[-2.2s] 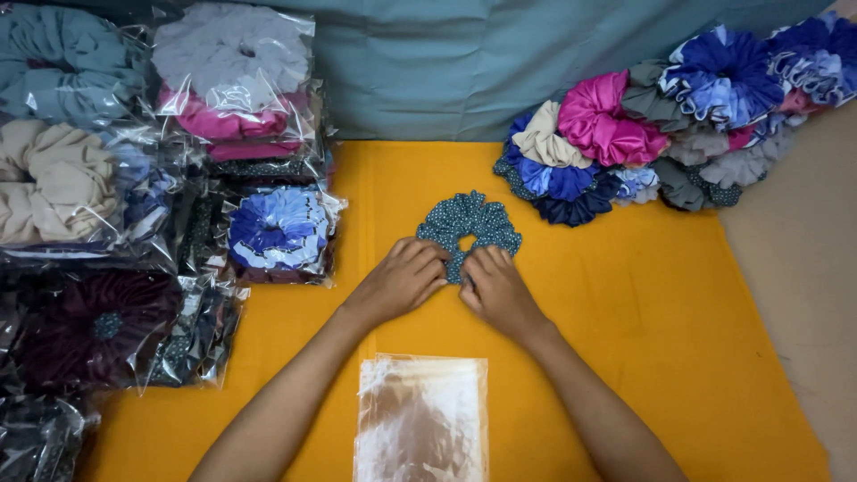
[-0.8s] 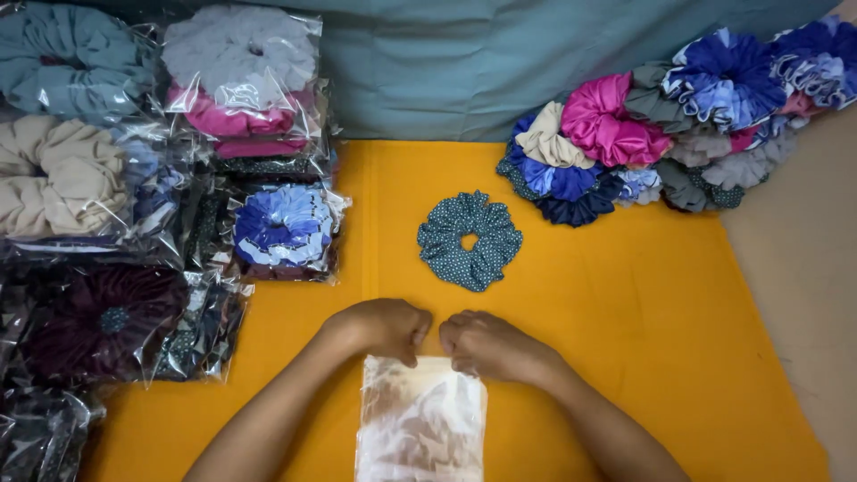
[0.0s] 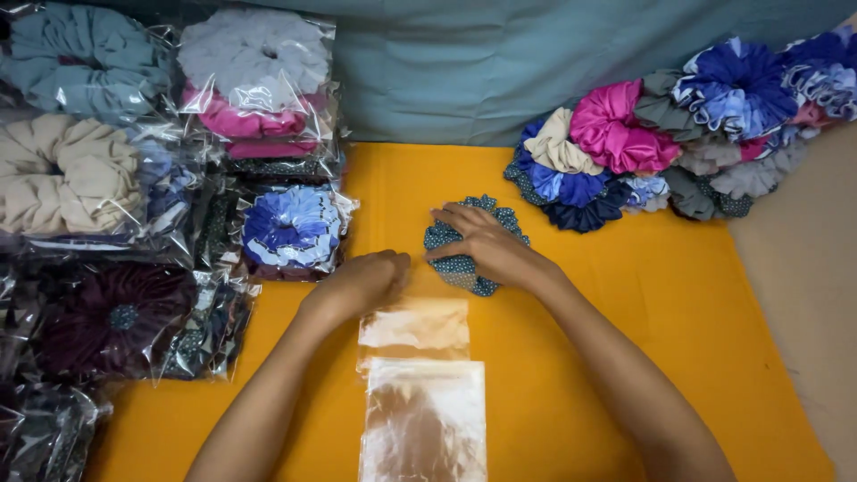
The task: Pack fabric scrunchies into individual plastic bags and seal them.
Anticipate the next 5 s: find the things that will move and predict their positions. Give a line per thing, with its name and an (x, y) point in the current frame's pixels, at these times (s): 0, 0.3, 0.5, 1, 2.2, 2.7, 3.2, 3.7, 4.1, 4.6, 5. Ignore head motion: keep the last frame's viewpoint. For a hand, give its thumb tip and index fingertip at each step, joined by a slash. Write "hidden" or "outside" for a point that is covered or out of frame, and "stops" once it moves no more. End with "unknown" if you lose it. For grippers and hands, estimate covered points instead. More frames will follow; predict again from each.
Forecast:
teal polka-dot scrunchie: (475, 246) (487, 248) (513, 250) (525, 261) (502, 277) (453, 305) (453, 308) (453, 307) (457, 291) (454, 266) (451, 251)
clear plastic bag: (415, 319) (416, 296) (429, 282) (434, 265) (434, 234) (435, 225) (436, 222) (439, 226) (442, 220) (445, 215) (449, 212)
left hand: (400, 293)/(397, 282) (382, 269)/(394, 255) (393, 248)/(403, 225) (435, 288)/(443, 277) (439, 265)/(438, 261) (430, 262)/(441, 260) (423, 264)/(448, 252) (431, 262)/(454, 254) (427, 264)/(461, 252) (412, 250)/(434, 225) (418, 248)/(418, 244)
right hand: (483, 255)/(432, 259) (495, 236)/(455, 226) (519, 244)/(505, 217) (523, 256)/(505, 238) (516, 269)/(503, 246) (454, 292)/(435, 276) (453, 297)/(439, 282) (451, 297)/(440, 279) (457, 272)/(461, 260) (462, 252)/(476, 227) (460, 236)/(479, 219)

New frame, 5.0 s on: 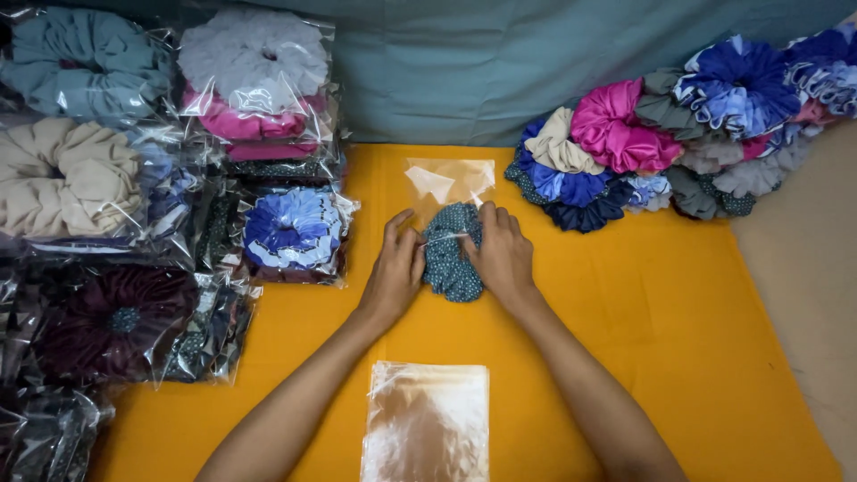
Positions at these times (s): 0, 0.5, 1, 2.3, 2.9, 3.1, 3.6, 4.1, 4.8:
teal polka-dot scrunchie: (454, 253) (460, 250) (454, 249) (453, 242) (446, 216) (443, 213) (444, 206) (453, 215) (448, 214)
left hand: (421, 250)/(421, 246) (426, 250)/(414, 230) (425, 244)/(414, 234) (424, 247)/(419, 224) (418, 243)/(418, 222) (420, 242)/(417, 220) (415, 254)/(418, 226) (432, 276)/(428, 254) (448, 317)/(441, 282)
right hand: (463, 238)/(482, 221) (494, 246)/(495, 218) (481, 242)/(497, 240) (453, 271)/(443, 240) (441, 240)/(433, 202) (437, 242)/(433, 218) (431, 226)/(427, 188) (439, 235)/(437, 199) (426, 246)/(413, 220)

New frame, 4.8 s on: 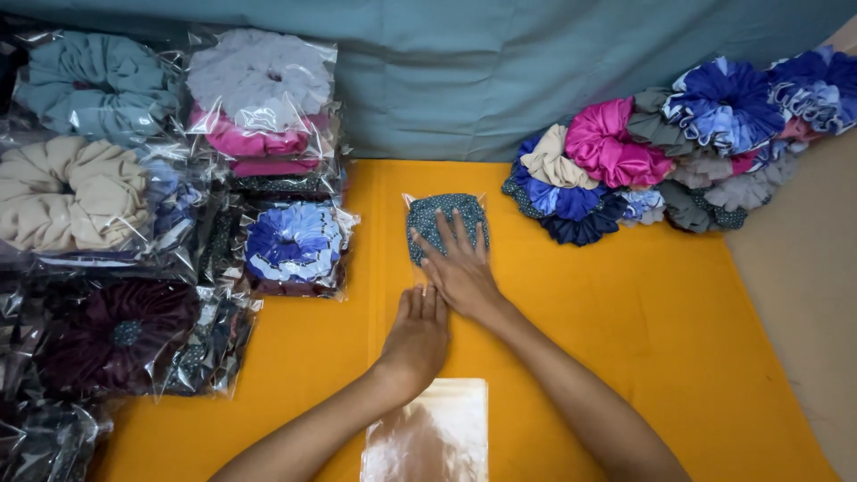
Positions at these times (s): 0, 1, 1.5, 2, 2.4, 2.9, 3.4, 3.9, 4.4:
left hand: (447, 333)/(440, 297) (462, 286)/(457, 273) (471, 213)/(471, 203) (468, 231)/(478, 205) (472, 240)/(485, 215) (472, 243)/(486, 228) (469, 249)/(488, 231) (469, 256)/(486, 232) (471, 260)/(489, 235)
right hand: (424, 262)/(411, 236) (419, 255)/(405, 219) (427, 260)/(422, 229) (429, 280)/(439, 254) (424, 286)/(434, 251) (431, 285)/(437, 254) (433, 293)/(455, 261) (502, 258)/(509, 244) (502, 269)/(499, 249)

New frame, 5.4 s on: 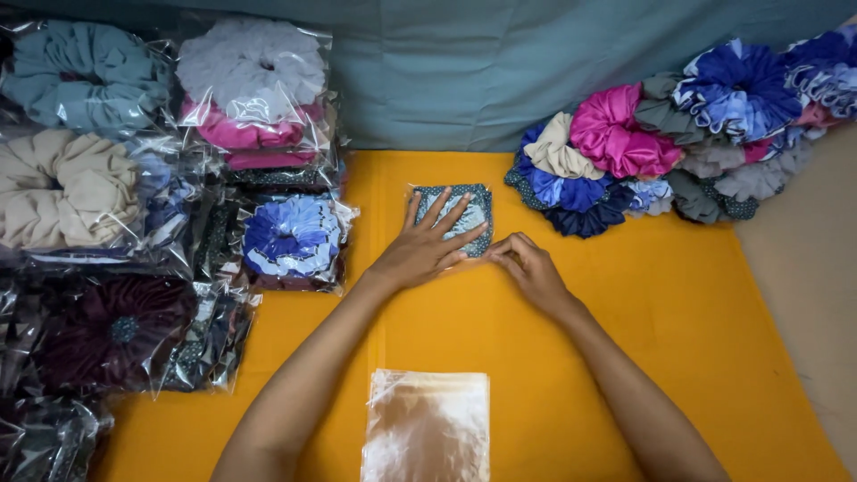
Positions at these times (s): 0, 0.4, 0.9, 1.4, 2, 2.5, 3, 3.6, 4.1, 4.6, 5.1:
teal polka-dot scrunchie: (453, 222) (451, 219) (451, 218) (454, 221) (456, 221) (455, 222) (455, 224) (464, 248) (460, 259) stops
clear plastic bag: (453, 228) (451, 223) (451, 221) (454, 221) (456, 221) (455, 222) (455, 224) (464, 245) (460, 258) stops
left hand: (468, 255)/(486, 229) (454, 267)/(446, 262) (415, 284)/(431, 264) (430, 257)/(428, 259) (421, 247)/(412, 242) (417, 250)/(425, 246) (416, 264)/(420, 240) (430, 224)/(418, 218) (426, 234)/(411, 222) (460, 251)/(448, 217) (462, 255)/(449, 219)
right hand: (491, 259)/(493, 255) (496, 250)/(497, 246) (500, 247)/(500, 245) (500, 246)/(502, 241) (507, 241)/(510, 228) (504, 247)/(488, 241) (495, 262)/(486, 236) (502, 223)/(502, 212) (484, 233)/(487, 216) stops

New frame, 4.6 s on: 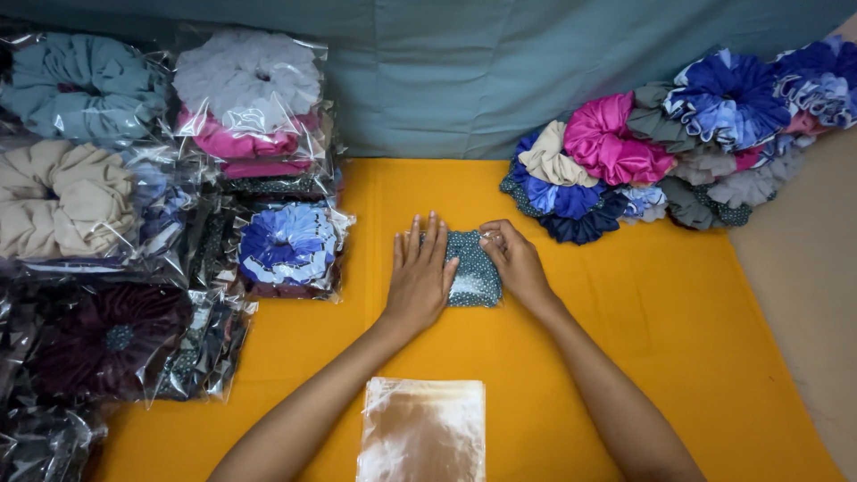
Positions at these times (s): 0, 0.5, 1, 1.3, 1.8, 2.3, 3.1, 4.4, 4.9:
left hand: (457, 259)/(445, 225) (459, 263)/(446, 227) (458, 263)/(446, 228) (458, 262)/(446, 228) (457, 261)/(446, 229) (457, 262)/(445, 229) (452, 262)/(446, 230) (458, 270)/(448, 252) (454, 266)/(449, 253)
right hand: (481, 241)/(481, 227) (482, 238)/(479, 227) (465, 266)/(467, 230) stops

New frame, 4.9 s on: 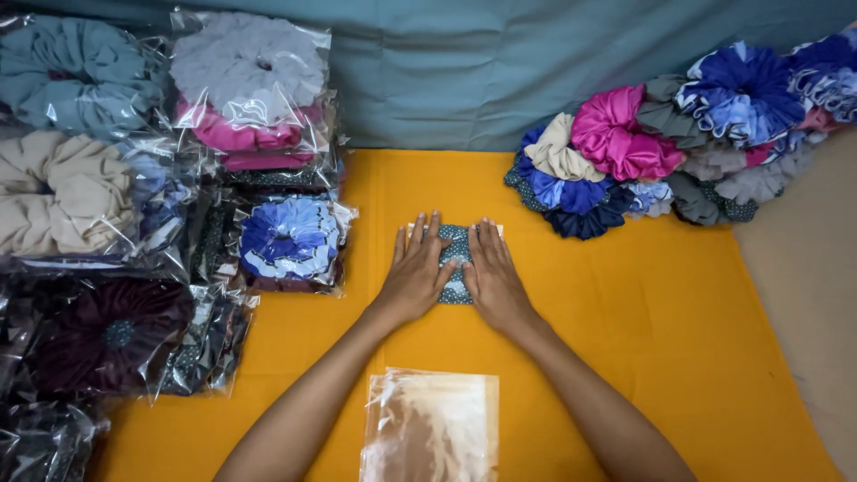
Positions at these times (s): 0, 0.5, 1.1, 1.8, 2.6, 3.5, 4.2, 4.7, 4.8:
teal polka-dot scrunchie: (454, 264) (452, 264) (460, 272) (459, 271) (348, 252) (290, 235) (291, 243) stops
clear plastic bag: (454, 264) (452, 264) (460, 272) (459, 271) (348, 252) (292, 237) stops
left hand: (456, 263)/(450, 249) (424, 254)/(446, 242) (428, 257)/(424, 222) (430, 256)/(421, 215) (315, 223)/(305, 214) (290, 222)/(256, 199) (325, 265)/(283, 214) stops
right hand: (467, 265)/(470, 227) (465, 262)/(467, 223) (489, 269)/(491, 221) (486, 270)/(494, 228) (387, 250)/(395, 196) (319, 228)/(340, 183) (335, 203)/(341, 193) (325, 235)/(323, 211) (329, 240)/(326, 217)

